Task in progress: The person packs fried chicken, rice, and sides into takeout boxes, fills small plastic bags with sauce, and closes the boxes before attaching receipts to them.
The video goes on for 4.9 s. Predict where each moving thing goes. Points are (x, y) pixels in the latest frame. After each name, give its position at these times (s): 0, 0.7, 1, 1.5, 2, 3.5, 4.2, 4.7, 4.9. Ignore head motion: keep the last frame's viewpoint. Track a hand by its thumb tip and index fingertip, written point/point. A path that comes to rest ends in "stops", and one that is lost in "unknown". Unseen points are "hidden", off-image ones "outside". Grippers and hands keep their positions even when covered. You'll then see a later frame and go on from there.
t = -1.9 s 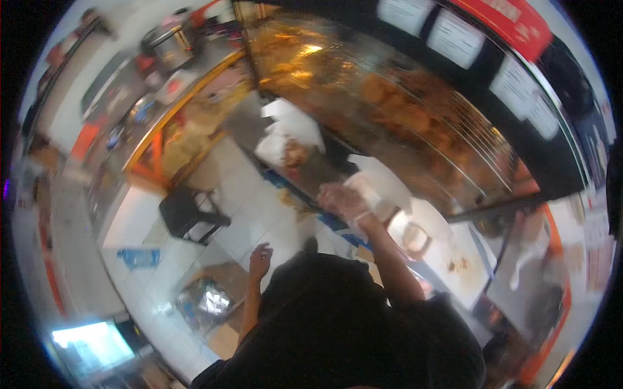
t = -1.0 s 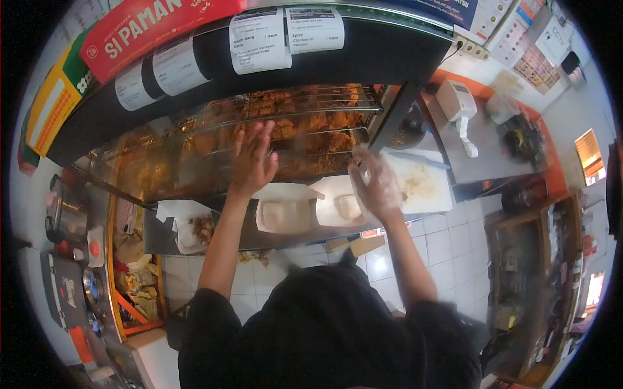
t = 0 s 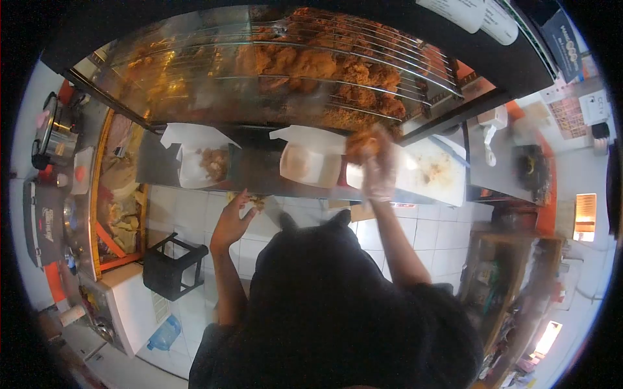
round piece of fried chicken: (361, 147) (327, 170) stops
smaller piece of fried chicken: hidden hidden hidden (391, 180) (377, 179) stops
sliding glass door: (261, 76) (261, 76) (261, 76) (261, 76) (261, 76) (261, 76) (261, 76) (249, 72) (303, 75)
left hand: (256, 210)/(245, 190) (261, 223)/(251, 204) (258, 214)/(248, 193) (263, 217)/(255, 198) (279, 213)/(272, 192) (479, 177)/(494, 160) (439, 153)/(434, 136) (374, 69)/(310, 35) (408, 91)/(370, 52)
right hand: (364, 150)/(378, 130) (392, 76)/(403, 71) (377, 86)/(388, 74) (386, 186)/(388, 170) (373, 180)/(376, 169) (479, 169)/(479, 162) (432, 153)/(429, 146) (458, 178)/(455, 162) (488, 167)/(488, 158)

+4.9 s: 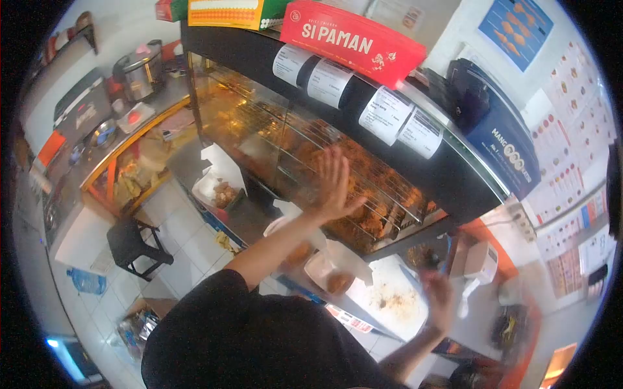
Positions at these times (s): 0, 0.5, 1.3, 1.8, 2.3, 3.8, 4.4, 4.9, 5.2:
takeout box with rice and chopped chicken: (218, 190) (218, 190) (218, 187) (231, 203) (249, 216) (437, 325) (457, 312) (465, 302) (465, 302)
takeout box with rice: (290, 240) (290, 240) (290, 240) (290, 240) (292, 246) (453, 352) (474, 327) (482, 308) (482, 308)
takeout box with rice: (331, 272) (331, 272) (331, 272) (328, 272) (328, 273) (463, 374) (491, 336) (503, 314) (503, 314)
round piece of fried chicken: (301, 252) (301, 252) (301, 252) (301, 252) (298, 250) (453, 356) (474, 329) (482, 310) (482, 310)
smaller piece of fried chicken: (338, 283) (338, 283) (338, 283) (335, 278) (334, 280) (465, 378) (493, 337) (505, 315) (505, 315)
sliding glass door: (313, 165) (352, 188) (352, 188) (352, 188) (352, 188) hidden hidden hidden hidden
long paper receipt: (386, 115) (382, 112) (224, 212) (249, 226) (262, 245) (442, 348) (470, 345) (486, 343) (494, 341)
short paper receipt: (422, 132) (418, 135) (337, 312) (330, 306) (327, 306) outside (484, 355) (499, 327) (501, 333)
left hand: (367, 197)/(344, 156) (374, 130)/(354, 87) (220, 207)/(221, 199) (259, 212)/(252, 209) (274, 225)/(272, 226) (452, 338)/(451, 334) (472, 316)/(469, 314) (494, 327)/(493, 323) (498, 335)/(496, 333)
right hand: (425, 286)/(428, 278) (421, 151)/(429, 153) (343, 300)/(341, 303) (336, 284)/(341, 285) (326, 287)/(336, 283) (461, 386)/(456, 386) (490, 344)/(487, 344) (500, 327)/(502, 322) (500, 336)/(503, 331)

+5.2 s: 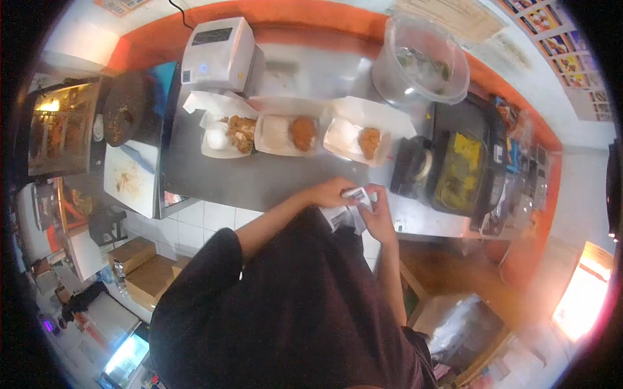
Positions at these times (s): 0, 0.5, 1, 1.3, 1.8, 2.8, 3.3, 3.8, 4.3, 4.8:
long paper receipt: (336, 215) (366, 201) (350, 192) (367, 191) (357, 199) (336, 215) (336, 210) (335, 206) (312, 204) (310, 194)
short paper receipt: (359, 196) (380, 182) (356, 183) hidden hidden (362, 207) (365, 197) (359, 179) (358, 184) (358, 184)
red pen: (381, 157) (381, 157) (381, 157) (382, 157) (395, 131) (400, 128) stops
left hand: (356, 200)/(360, 189) (345, 169)/(349, 160) (340, 193)/(343, 173) (340, 194)/(343, 174) (344, 188)/(349, 165) (360, 207)/(365, 192) (348, 187)/(360, 172) (347, 195)/(354, 182) (323, 190)/(320, 180) (298, 200)/(296, 196)
right hand: (358, 204)/(366, 191) (374, 203)/(378, 188) (359, 193)/(361, 178) (383, 176)/(382, 164) (391, 140)/(393, 141) (365, 218)/(366, 212) (367, 209)/(372, 194) (361, 183)/(376, 170) (322, 205)/(328, 190) (320, 195)/(325, 187)

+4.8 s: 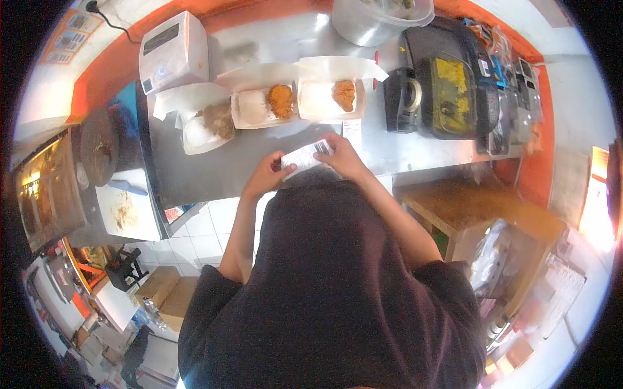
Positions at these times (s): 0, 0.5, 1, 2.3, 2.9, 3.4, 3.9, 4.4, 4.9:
long paper receipt: (306, 157) (287, 155) (253, 159) (236, 154) (233, 152) (227, 153) (233, 156) (235, 161) (237, 161)
left hand: (295, 166)/(292, 163) (279, 167)/(278, 169) (254, 183)/(252, 181) (174, 141)/(167, 139) (178, 130)/(172, 125) (180, 126)/(178, 130) (208, 162)/(204, 159) (234, 175)/(226, 168) (235, 177)/(228, 170)
right hand: (317, 154)/(318, 144) (306, 148)/(300, 136) (260, 160)/(247, 150) (253, 157)/(242, 146) (243, 162)/(244, 149) (235, 169)/(237, 163) (239, 159)/(237, 156) (243, 159)/(238, 155) outside

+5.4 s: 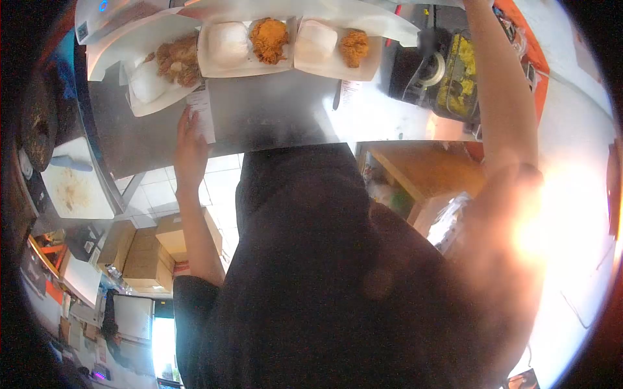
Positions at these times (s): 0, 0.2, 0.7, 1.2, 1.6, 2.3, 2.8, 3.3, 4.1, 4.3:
clear packet of greens: hidden hidden (471, 2) (296, 80) (168, 104) (148, 82) stops
clear packet of greens: hidden hidden hidden (342, 59) (309, 86) outside hidden hidden hidden hidden
left hand: (200, 138)/(197, 112) (198, 137)/(195, 111) (201, 138)/(196, 111) (245, 122)/(232, 77) (145, 106)/(146, 93) (143, 114)/(130, 103) (160, 162)/(148, 146) (414, 34)/outside (495, 143)/(496, 126) (494, 148)/(496, 130)
right hand: outside outside outside (309, 62)/(314, 55) (282, 89)/(288, 85) unknown

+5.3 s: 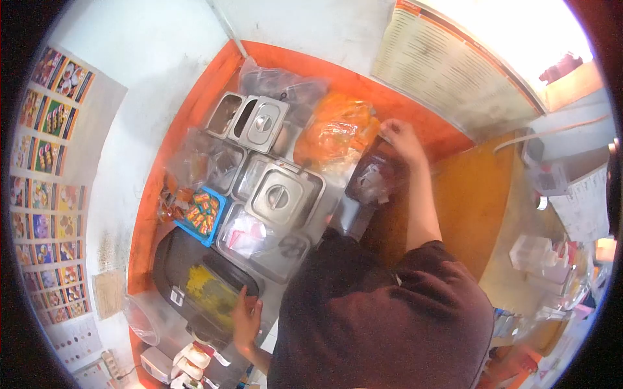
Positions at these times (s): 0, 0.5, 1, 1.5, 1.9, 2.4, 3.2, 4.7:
orange sauce packet: (380, 129) (287, 159) (199, 351) (194, 379) stops
small clear plastic bag: hidden hidden hidden hidden hidden hidden (230, 247) (225, 284)
left hand: (261, 302)/(245, 286) (269, 316)/(254, 303) (313, 351)/(317, 349) (340, 367)/(344, 361) (299, 371)/(301, 366) (297, 360)/(300, 356) (279, 321)/(271, 308) (220, 294)/(216, 286)
right hand: (382, 127)/(381, 128) (280, 156)/(280, 149) (191, 373)/(193, 372) outside/(204, 387) (278, 361)/(285, 358) (262, 285)/(264, 278) (231, 242)/(236, 242) (233, 278)/(229, 277)

